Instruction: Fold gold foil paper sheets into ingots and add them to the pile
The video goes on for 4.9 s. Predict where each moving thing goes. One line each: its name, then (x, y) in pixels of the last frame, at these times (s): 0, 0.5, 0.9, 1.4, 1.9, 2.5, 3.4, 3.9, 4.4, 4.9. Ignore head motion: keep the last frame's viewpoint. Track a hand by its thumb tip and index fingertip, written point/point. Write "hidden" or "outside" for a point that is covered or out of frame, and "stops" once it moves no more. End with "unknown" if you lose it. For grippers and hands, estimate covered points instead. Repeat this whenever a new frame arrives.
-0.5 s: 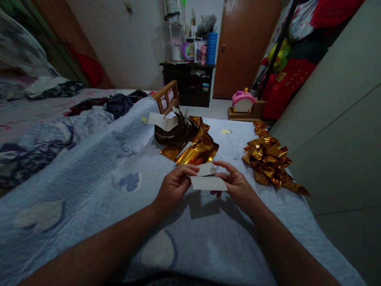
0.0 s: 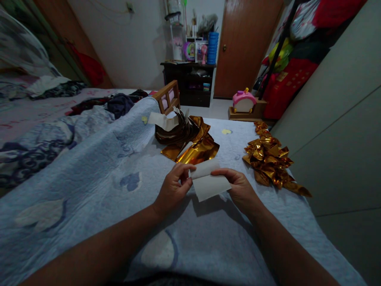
white-backed gold foil sheet: (209, 180) (207, 174) (206, 175) (205, 175) (204, 174) (203, 169) (204, 169) (204, 171) stops
left hand: (191, 179)/(196, 171) (200, 184)/(202, 177) (205, 190)/(204, 177) (204, 183)/(201, 183) (204, 181)/(203, 182) (201, 179)/(202, 176) (198, 176)/(196, 179) (199, 176)/(193, 178) (200, 178)/(193, 179) (201, 179)/(195, 179)
right hand: (213, 183)/(213, 174) (212, 184)/(210, 175) (211, 184)/(208, 175) (212, 183)/(206, 176) (207, 188)/(202, 181) (212, 180)/(210, 181) (211, 180)/(212, 180) (210, 179)/(219, 173) (211, 177)/(207, 176) (209, 176)/(208, 182)

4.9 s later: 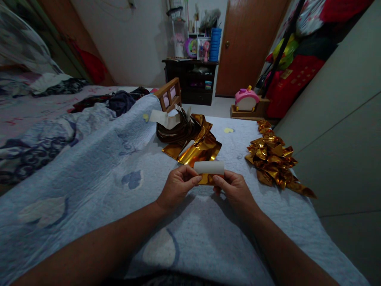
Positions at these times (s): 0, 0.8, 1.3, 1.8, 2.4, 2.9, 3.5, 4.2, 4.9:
left hand: (204, 178)/(197, 178) (204, 178)/(196, 178) (204, 178)/(197, 179) (205, 178)/(196, 174) (205, 177)/(206, 178) (204, 181)/(199, 183) (202, 181)/(198, 186) (201, 173)/(200, 175) (202, 174)/(202, 174)

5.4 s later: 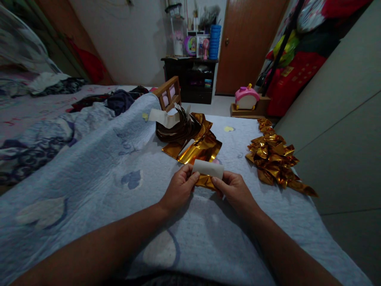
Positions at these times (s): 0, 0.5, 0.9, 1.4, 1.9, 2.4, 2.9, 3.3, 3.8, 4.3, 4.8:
white-backed gold foil sheet: (207, 174) (206, 172) (207, 172) (208, 173) (207, 174) (207, 178) (206, 177) (206, 186) (209, 190) stops
left hand: (202, 172)/(202, 173) (200, 170)/(200, 170) (201, 171)/(201, 171) (205, 176)/(204, 169) (207, 181)/(208, 175) (205, 180)/(208, 177) (202, 180)/(204, 174) (198, 189)/(201, 173) (200, 191)/(203, 196) (200, 195)/(199, 193) (199, 197)/(197, 195)
right hand: (210, 178)/(209, 182) (204, 186)/(204, 171) (206, 180)/(206, 179) (208, 179)/(206, 179) (207, 181)/(205, 181) (211, 183)/(206, 184) (213, 180)/(214, 186) (215, 186)/(217, 193) (217, 185)/(215, 185) (205, 189)/(209, 190) (210, 192)/(214, 183)

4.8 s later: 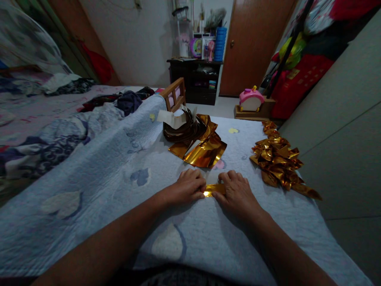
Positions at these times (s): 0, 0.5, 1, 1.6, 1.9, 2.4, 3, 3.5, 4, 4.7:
left hand: (204, 196)/(202, 194) (203, 196)/(204, 193) (207, 202)/(206, 191) (208, 184)/(209, 186) (206, 183)/(204, 186) (200, 192)/(207, 192) (207, 189)/(208, 190) (205, 191)/(209, 193) (206, 195)/(207, 197) (207, 193)/(206, 195)
right hand: (214, 191)/(218, 183) (230, 190)/(228, 185) (223, 193)/(218, 191) (224, 187)/(220, 188) (221, 191)/(218, 193) (213, 195)/(208, 198) (225, 192)/(216, 175) (225, 185)/(218, 185) (215, 201)/(214, 198) (213, 191)/(214, 195)

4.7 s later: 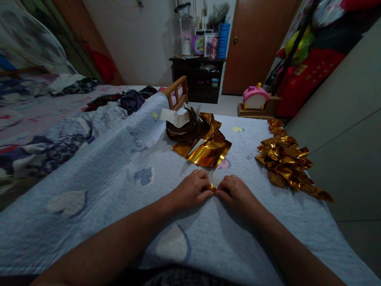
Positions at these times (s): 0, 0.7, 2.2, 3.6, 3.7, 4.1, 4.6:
white-backed gold foil sheet: (213, 188) (212, 189) (211, 187) (214, 182) (215, 184) (215, 177) (216, 181)
left hand: (212, 193)/(210, 195) (212, 190)/(208, 194) (209, 193)/(208, 190) (213, 194)/(216, 163) (214, 194)/(215, 163) (217, 188)/(212, 166) (217, 193)/(213, 167)
right hand: (217, 191)/(218, 195) (216, 190)/(220, 195) (213, 189)/(216, 182) (219, 193)/(214, 179) (220, 193)/(213, 178) (216, 187)/(216, 184) (214, 192)/(213, 179)

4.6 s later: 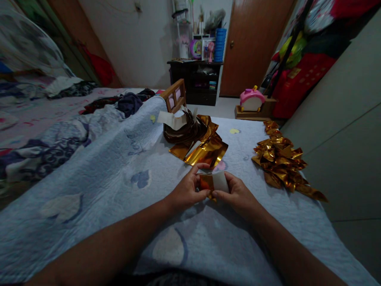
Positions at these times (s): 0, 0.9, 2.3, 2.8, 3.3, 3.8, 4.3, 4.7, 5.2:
white-backed gold foil sheet: (213, 183) (218, 183) (211, 189) (210, 193) (210, 197) stops
left hand: (214, 195)/(210, 169) (217, 189)/(214, 178) (209, 182)/(207, 175) (209, 188)/(211, 182) (210, 188)/(214, 187) (210, 187)/(212, 187) (211, 187)/(210, 189) stops
right hand: (211, 194)/(210, 181) (211, 187)/(213, 180) (218, 183)/(219, 178) (218, 184)/(216, 182) (217, 184)/(216, 185) (218, 184)/(216, 187) (218, 187)/(214, 191) (214, 188)/(212, 194) (214, 190)/(210, 194)

